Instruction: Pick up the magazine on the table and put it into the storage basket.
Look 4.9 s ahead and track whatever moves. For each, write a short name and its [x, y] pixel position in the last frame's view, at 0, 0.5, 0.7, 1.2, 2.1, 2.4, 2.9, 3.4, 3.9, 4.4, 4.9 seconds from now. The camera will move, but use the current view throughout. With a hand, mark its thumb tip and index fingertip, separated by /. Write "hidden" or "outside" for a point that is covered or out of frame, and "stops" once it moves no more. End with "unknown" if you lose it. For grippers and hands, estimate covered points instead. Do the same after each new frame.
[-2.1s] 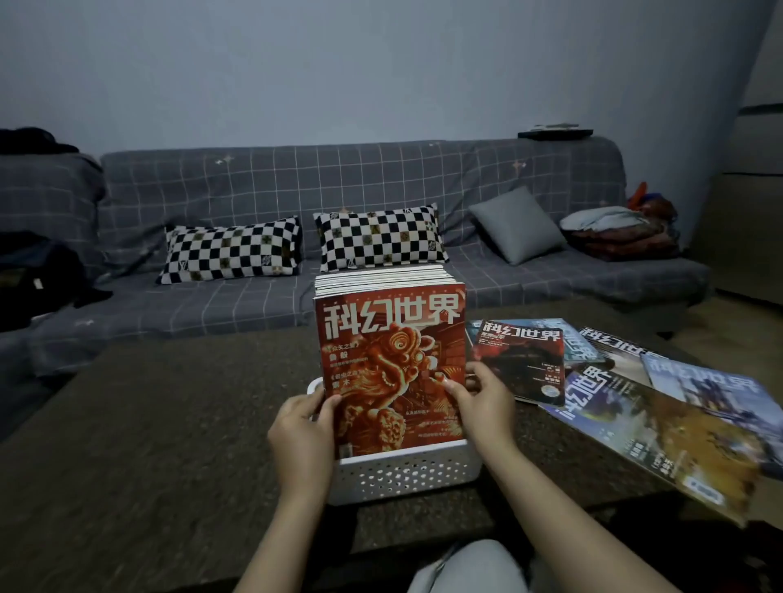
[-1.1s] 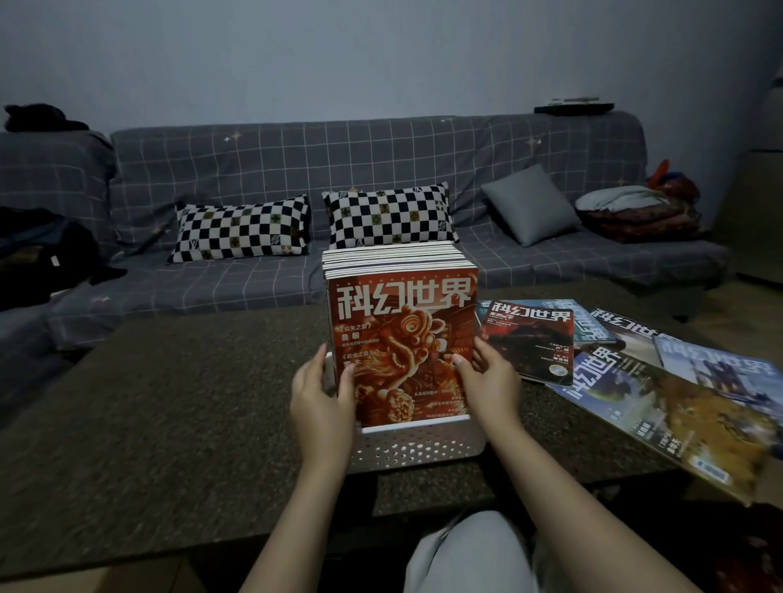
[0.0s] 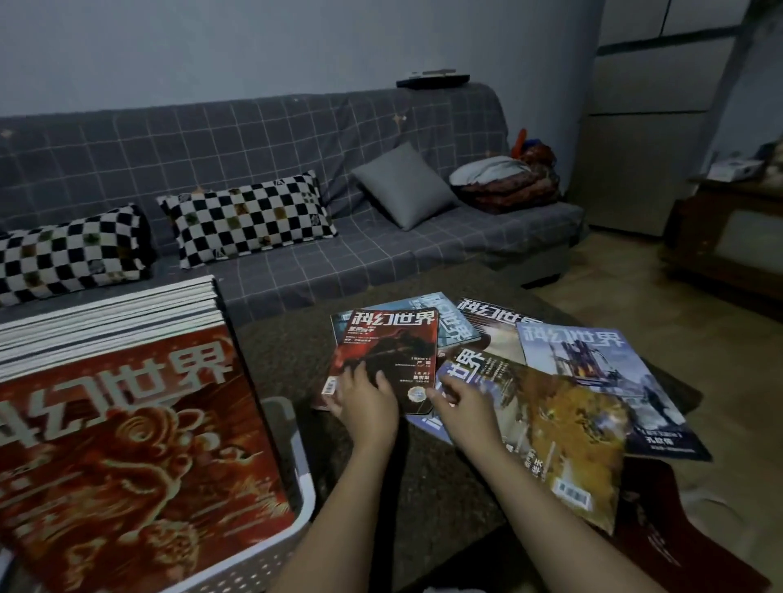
dark red cover magazine: [385, 356] [406, 369] [428, 392] [483, 425] [104, 422] [150, 450] [159, 470] [157, 468] [158, 464] [153, 458] [153, 458]
left hand: [376, 370]/[360, 360] [386, 386]/[349, 388] [405, 406]/[366, 409] [426, 453]/[401, 410] outside [16, 546]/outside [25, 554]/[13, 562] [17, 544]/outside [18, 521]/[3, 474] [95, 535]/[74, 481] [439, 449]/[432, 417]
right hand: [425, 387]/[436, 376] [447, 381]/[459, 380] [471, 401]/[489, 398] [548, 469]/[565, 458] [231, 451]/[228, 431] [245, 464]/[240, 451] [238, 463]/[264, 412] [223, 444]/[257, 384] [220, 444]/[251, 385] [262, 465]/[296, 400] [513, 462]/[519, 435]

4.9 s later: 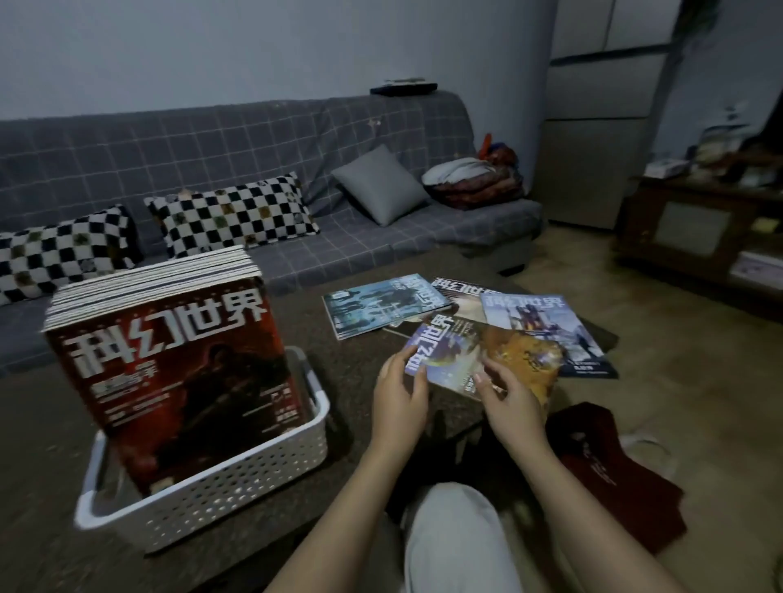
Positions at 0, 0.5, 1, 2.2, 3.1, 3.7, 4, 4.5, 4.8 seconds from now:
yellow and purple planet cover magazine: [483, 361] [482, 361] [473, 360] [192, 327] [212, 381] [206, 377] stops
left hand: [421, 365]/[415, 346] [453, 365]/[437, 350] [469, 390]/[453, 379] [117, 384]/[100, 358] [129, 431]/[90, 407] [162, 424]/[131, 400] [315, 377]/[320, 351] [403, 309]/[391, 298] [395, 295]/[386, 290]
right hand: [474, 373]/[479, 358] [529, 389]/[551, 383] [498, 406]/[520, 397] [274, 360]/[277, 338] [278, 382]/[299, 342] [284, 376]/[301, 341] [371, 355]/[378, 331] [429, 319]/[429, 310] [428, 300]/[446, 297]

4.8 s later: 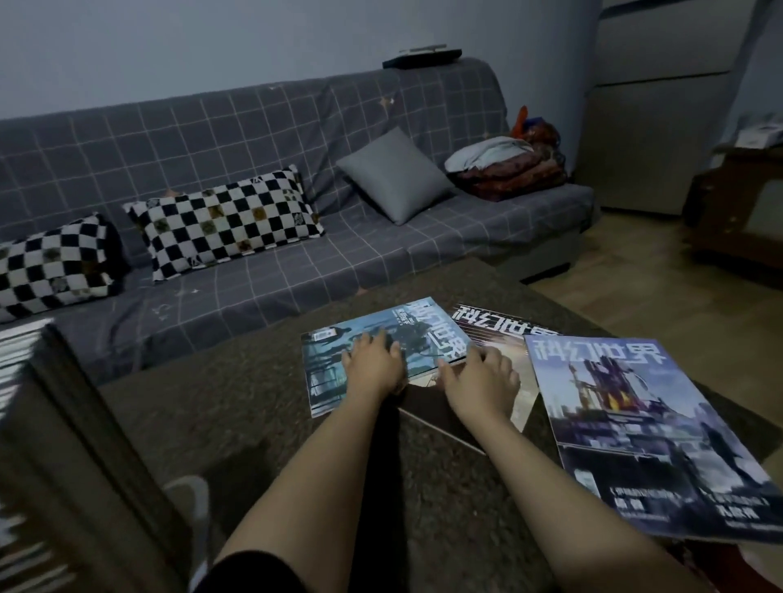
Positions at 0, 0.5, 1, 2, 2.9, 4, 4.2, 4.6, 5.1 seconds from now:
teal robot cover magazine: [382, 351] [392, 359] [432, 414] outside [9, 586] [16, 582] stops
left hand: [394, 341]/[383, 330] [400, 333]/[364, 317] [381, 381]/[358, 386] outside outside outside outside [432, 534]/[415, 469] [441, 389]/[411, 369]
right hand: [442, 355]/[470, 345] [456, 352]/[487, 339] [453, 420]/[489, 384] outside outside/[143, 526] outside/[137, 560] outside/[207, 574] [508, 529]/[511, 484] [490, 429]/[513, 410]

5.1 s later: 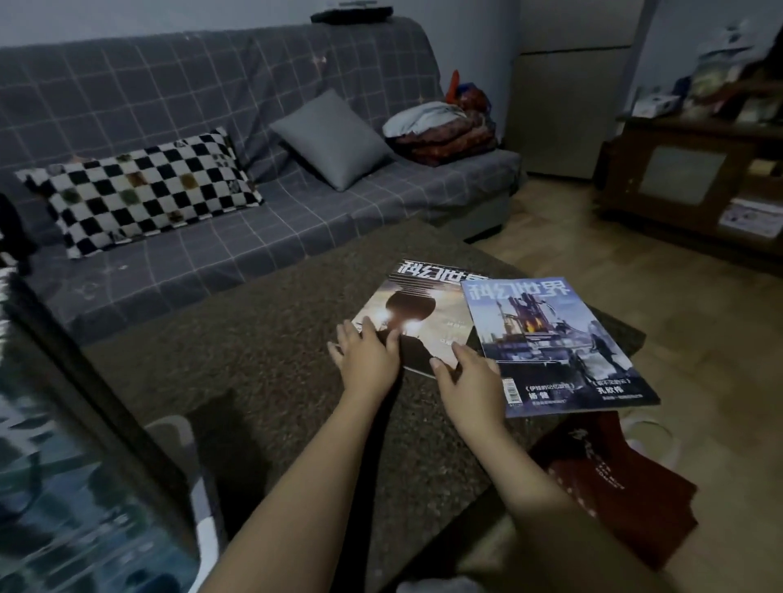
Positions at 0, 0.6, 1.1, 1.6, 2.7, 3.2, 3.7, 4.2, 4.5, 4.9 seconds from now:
brown and beige cover magazine: [418, 315] [408, 351] [377, 409] [59, 439] [66, 497] [73, 502] stops
lavender rocket cover magazine: [553, 342] [553, 342] [553, 342] [553, 342] [553, 342] [553, 342] [553, 342] [543, 338] [545, 341] [528, 395]
left hand: [392, 330]/[364, 317] [361, 362]/[343, 359] [251, 510]/[238, 514] outside outside outside [386, 503]/[360, 433] [518, 375]/[504, 354] [517, 364]/[497, 344] [483, 409]/[460, 387]
right hand: [435, 356]/[453, 340] [442, 392]/[469, 373] [446, 433]/[452, 410] [169, 473]/[161, 451] [95, 549]/[136, 466] [91, 569]/[145, 471] [446, 451]/[449, 407] [558, 376]/[576, 353] [551, 369]/[596, 343] [572, 424]/[604, 401]

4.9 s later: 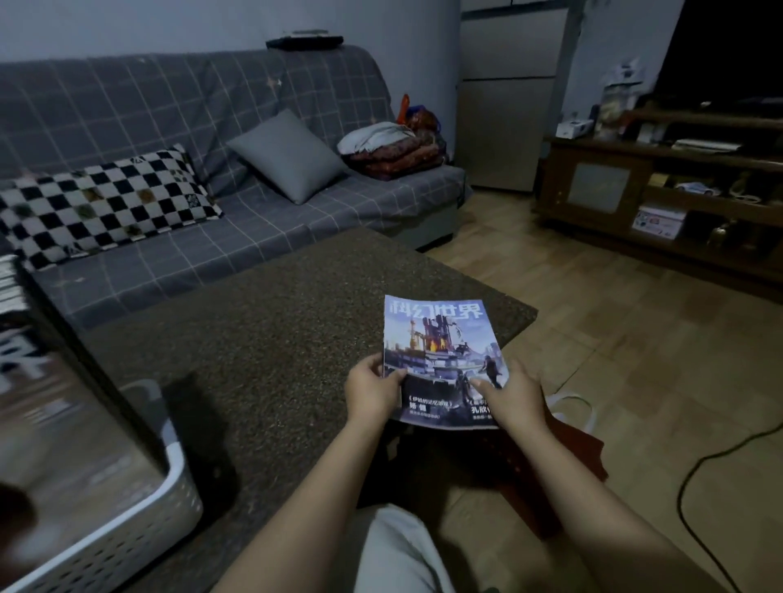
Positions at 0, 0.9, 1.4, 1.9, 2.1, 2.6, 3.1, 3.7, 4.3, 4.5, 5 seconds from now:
lavender rocket cover magazine: [444, 361] [35, 407] outside outside outside outside outside outside outside outside outside
white perforated storage basket: [128, 526] [128, 526] [128, 526] [128, 526] [128, 526] [128, 526] [128, 526] [128, 526] [128, 526] [128, 526] [115, 544]
stack of magazines: [37, 312] [37, 312] [37, 312] [37, 312] [37, 312] [37, 312] [15, 310] outside [3, 328] outside [5, 311]
left hand: [402, 368]/[387, 355] outside outside outside outside outside outside outside outside outside outside
right hand: [472, 376]/[499, 359] [159, 416]/[156, 403] [47, 430]/[49, 403] [111, 456]/[124, 437] [102, 467]/[128, 415] [78, 441]/[109, 398] outside/[17, 361] outside outside outside [18, 476]/[117, 393]

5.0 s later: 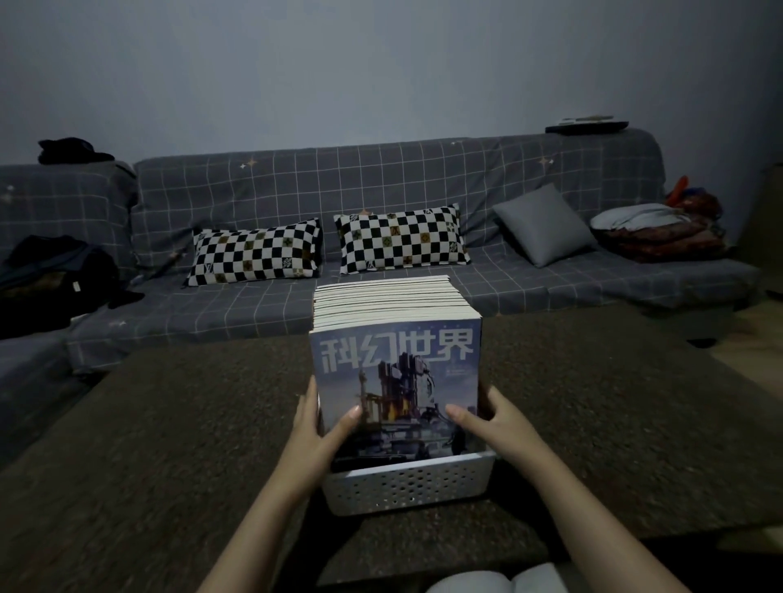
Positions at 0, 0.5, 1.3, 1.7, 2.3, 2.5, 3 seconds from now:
lavender rocket cover magazine: [399, 394] [400, 390] [525, 304] [585, 279] [619, 263] stops
white perforated storage basket: [407, 483] [408, 477] [526, 372] [580, 341] [612, 321] [610, 322] [615, 317]
stack of magazines: [391, 301] [394, 299] [524, 241] [580, 226] [616, 218] stops
left hand: [361, 407]/[329, 366] [371, 415]/[332, 383] [505, 326]/[475, 304] [568, 300]/[530, 284] [621, 299]/[566, 275] [617, 299]/[558, 275] [618, 296]/[564, 284]
right hand: [445, 407]/[462, 379] [442, 403]/[461, 386] [557, 312]/[563, 322] [609, 306]/[649, 302] [644, 288]/[674, 286] [644, 288]/[671, 298] [650, 284]/[669, 299]

